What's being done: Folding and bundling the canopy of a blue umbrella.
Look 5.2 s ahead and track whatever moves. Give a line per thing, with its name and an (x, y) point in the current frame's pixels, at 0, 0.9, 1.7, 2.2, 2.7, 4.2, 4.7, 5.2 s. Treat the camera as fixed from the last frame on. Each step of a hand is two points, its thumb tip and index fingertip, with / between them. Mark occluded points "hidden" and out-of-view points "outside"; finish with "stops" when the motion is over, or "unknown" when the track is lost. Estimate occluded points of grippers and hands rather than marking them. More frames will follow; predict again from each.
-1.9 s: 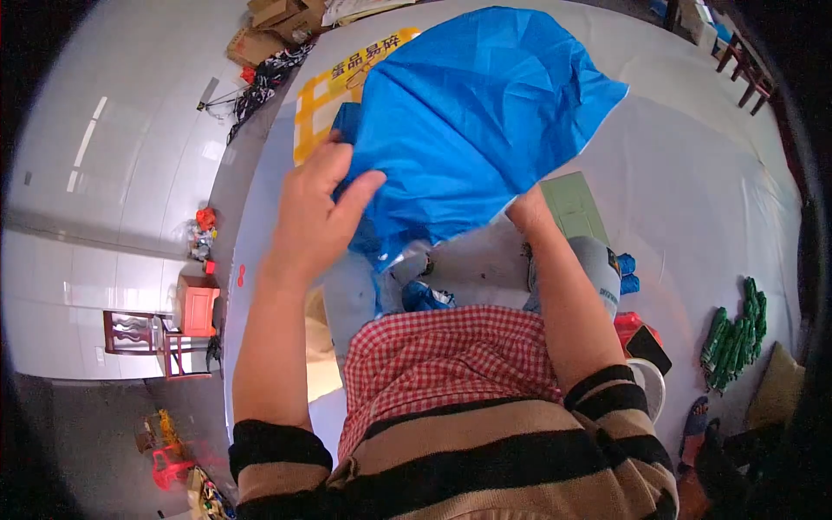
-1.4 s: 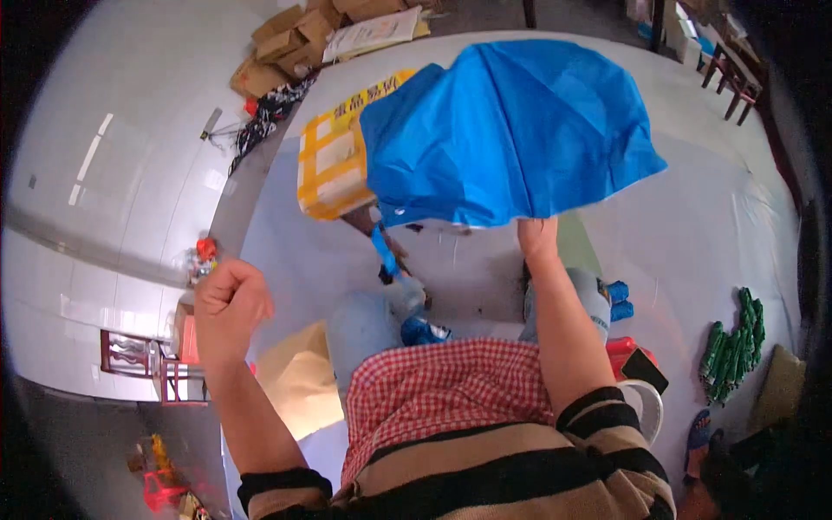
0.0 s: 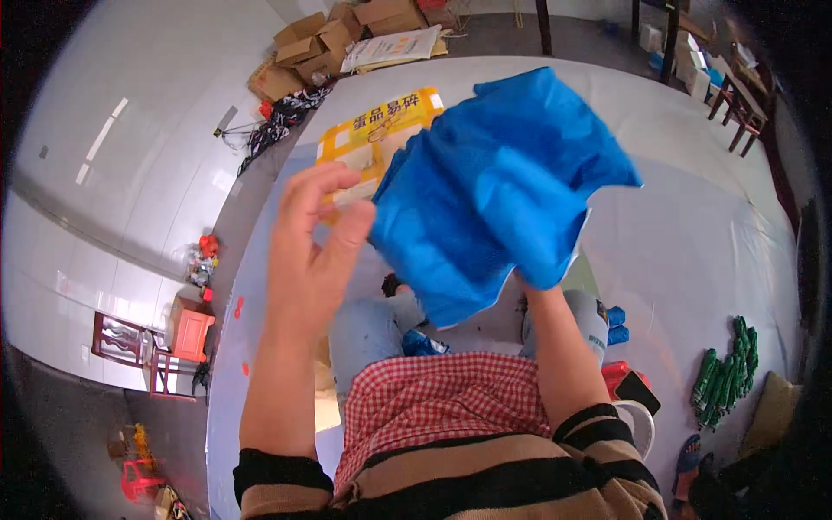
blue folding umbrella: (497, 192) (501, 191) (490, 199) (512, 217) (506, 217) (493, 186) (495, 223) (486, 217)
left hand: (359, 201)/(349, 181) (365, 215)/(368, 185) (429, 218)/(409, 197) (370, 412)/(336, 400) (444, 313)/(400, 207) (303, 252)/(301, 243) (425, 283)/(400, 268) (311, 247)/(303, 236)
right hand: (526, 202)/(508, 169) (538, 223)/(502, 203) (499, 234)/(506, 194) (521, 210)/(527, 182) (527, 250)/(532, 220) (526, 209)/(507, 204) (519, 222)/(506, 210) (505, 240)/(512, 213)

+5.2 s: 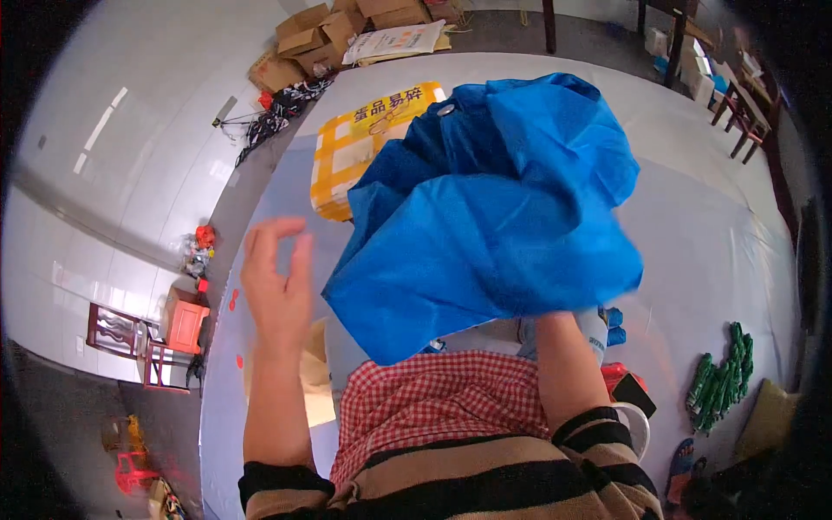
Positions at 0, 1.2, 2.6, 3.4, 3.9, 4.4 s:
blue folding umbrella: (487, 214) (460, 216) (473, 210) (448, 195) (460, 189) (467, 195)
left hand: (308, 241)/(300, 230) (321, 241)/(318, 231) (365, 303)/(346, 295) (315, 219)/(307, 205) (428, 193)/(411, 186) (334, 283)/(326, 261)
right hand: (506, 239)/(514, 211) (525, 235)/(501, 222) (534, 224)/(529, 198) (477, 255)/(478, 234) (473, 255)/(470, 240) (472, 260)/(482, 226)

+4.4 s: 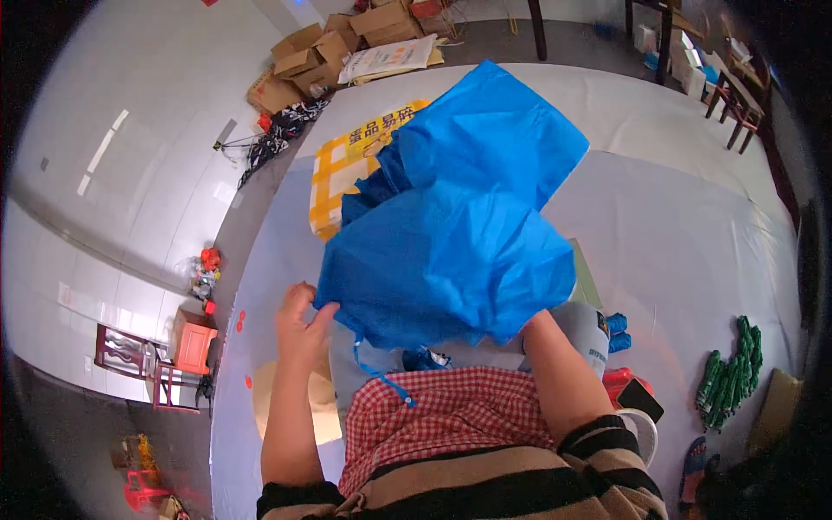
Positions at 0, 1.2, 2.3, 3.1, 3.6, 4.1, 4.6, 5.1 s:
blue folding umbrella: (455, 214) (473, 221) (475, 229) (419, 212) (330, 290) (322, 306) (348, 297) (390, 338)
left hand: (331, 308)/(322, 288) (349, 328)/(336, 326) (364, 321)/(364, 315) (348, 315)/(374, 284) (364, 324)/(381, 300) (372, 332)/(381, 305) (375, 323)/(377, 293) (382, 342)/(352, 302)
right hand: (466, 277)/(473, 242) (497, 257)/(496, 235) (542, 278)/(536, 294) (471, 300)/(478, 277) (380, 370)/(394, 359) (366, 379)/(392, 317) (396, 344)/(403, 313) (400, 347)/(399, 316)

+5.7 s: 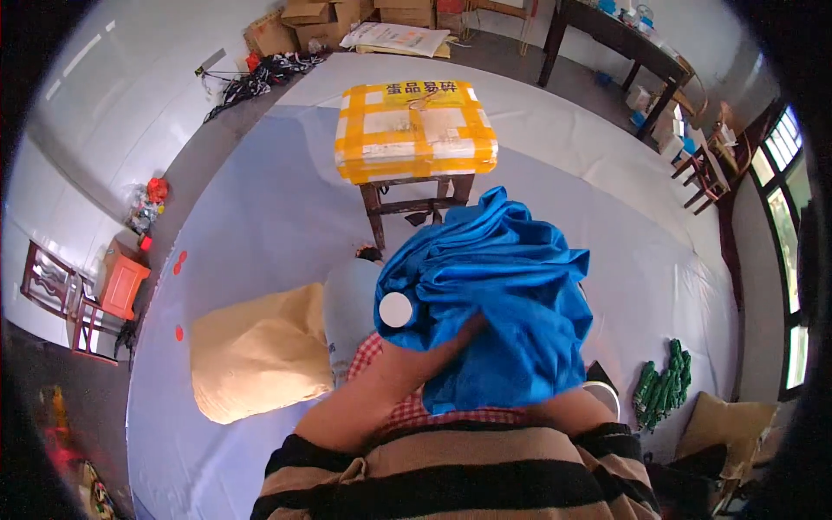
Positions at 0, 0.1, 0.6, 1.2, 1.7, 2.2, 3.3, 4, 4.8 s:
blue folding umbrella: (491, 296) (488, 294) (486, 304) (449, 232) (421, 224) (437, 220) (417, 238) (432, 233) (429, 245)
left hand: (482, 313)/(471, 266) (483, 287)/(468, 256) (473, 305)/(471, 264) (430, 226)/(412, 195) (387, 217)/(386, 205) (407, 223)/(404, 213) (373, 216)/(385, 213) (397, 231)/(392, 222) (410, 227)/(396, 220)
right hand: (499, 331)/(496, 297) (470, 338)/(469, 303) (517, 305)/(519, 272) (445, 299)/(443, 259) (502, 262)/(484, 270) (442, 265)/(439, 231) (455, 298)/(455, 286) (441, 295)/(443, 253) (443, 297)/(445, 263)

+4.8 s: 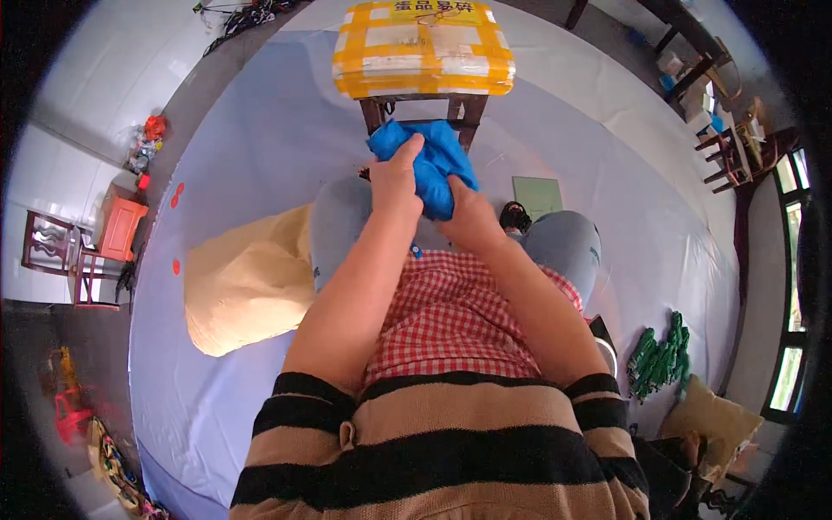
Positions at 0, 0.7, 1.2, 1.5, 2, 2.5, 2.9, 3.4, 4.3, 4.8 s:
blue folding umbrella: (433, 162) (438, 178) (436, 167) (466, 147) (476, 128) (452, 139) (478, 152) (470, 161) (428, 188) (444, 197)
left hand: (412, 141)/(398, 135) (440, 150)/(424, 137) (434, 129)/(406, 116) (438, 176)/(421, 152) (431, 181)/(405, 148) (484, 152)/(445, 121) (510, 189)/(442, 118) (491, 177)/(416, 115) (419, 178)/(403, 137) (460, 167)/(442, 142)
right hand: (445, 221)/(450, 185) (429, 233)/(429, 208) (423, 227)/(426, 210) (465, 200)/(454, 192) (483, 182)/(501, 163) (432, 229)/(432, 194) (438, 215)/(463, 175) (447, 241)/(448, 207) (432, 277)/(415, 236) (449, 251)/(424, 208)

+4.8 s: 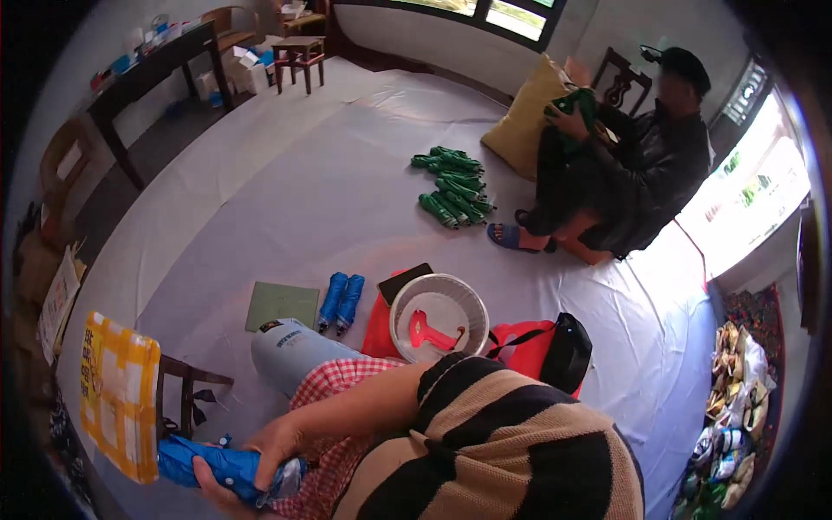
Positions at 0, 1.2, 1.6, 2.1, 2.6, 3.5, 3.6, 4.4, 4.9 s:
blue folding umbrella: (227, 469) (257, 378) (236, 432) (236, 429) (276, 489) (235, 437) (235, 436) (270, 464) (247, 456)
left hand: (203, 456)/(189, 444) (272, 441)/(265, 440) (261, 467)/(259, 465) (261, 451)/(253, 460) (219, 482)/(219, 470) (261, 454)/(263, 455) (255, 459)/(263, 458) (282, 481)/(294, 488) (255, 473)/(265, 475)
right hand: (265, 488)/(237, 483) (298, 396)/(279, 363) (272, 435)/(252, 410) (278, 443)/(256, 422) (310, 496)/(296, 498) (273, 454)/(264, 425) (273, 450)/(262, 421) (289, 470)/(300, 489) (283, 462)/(281, 470)

